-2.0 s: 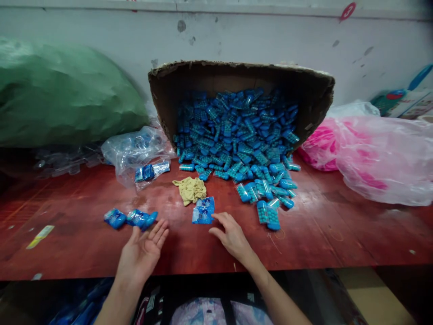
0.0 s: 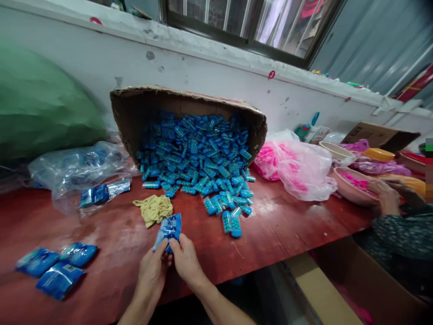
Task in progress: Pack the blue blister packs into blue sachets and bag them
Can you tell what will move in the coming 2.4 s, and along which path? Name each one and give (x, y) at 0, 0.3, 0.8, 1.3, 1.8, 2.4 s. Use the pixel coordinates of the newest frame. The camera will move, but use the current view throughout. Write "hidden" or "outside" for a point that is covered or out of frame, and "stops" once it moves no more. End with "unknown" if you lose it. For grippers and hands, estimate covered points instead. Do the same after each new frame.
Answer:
blue printed sachet: (170, 240) (169, 242) (166, 245) (168, 241) (171, 246) (173, 248)

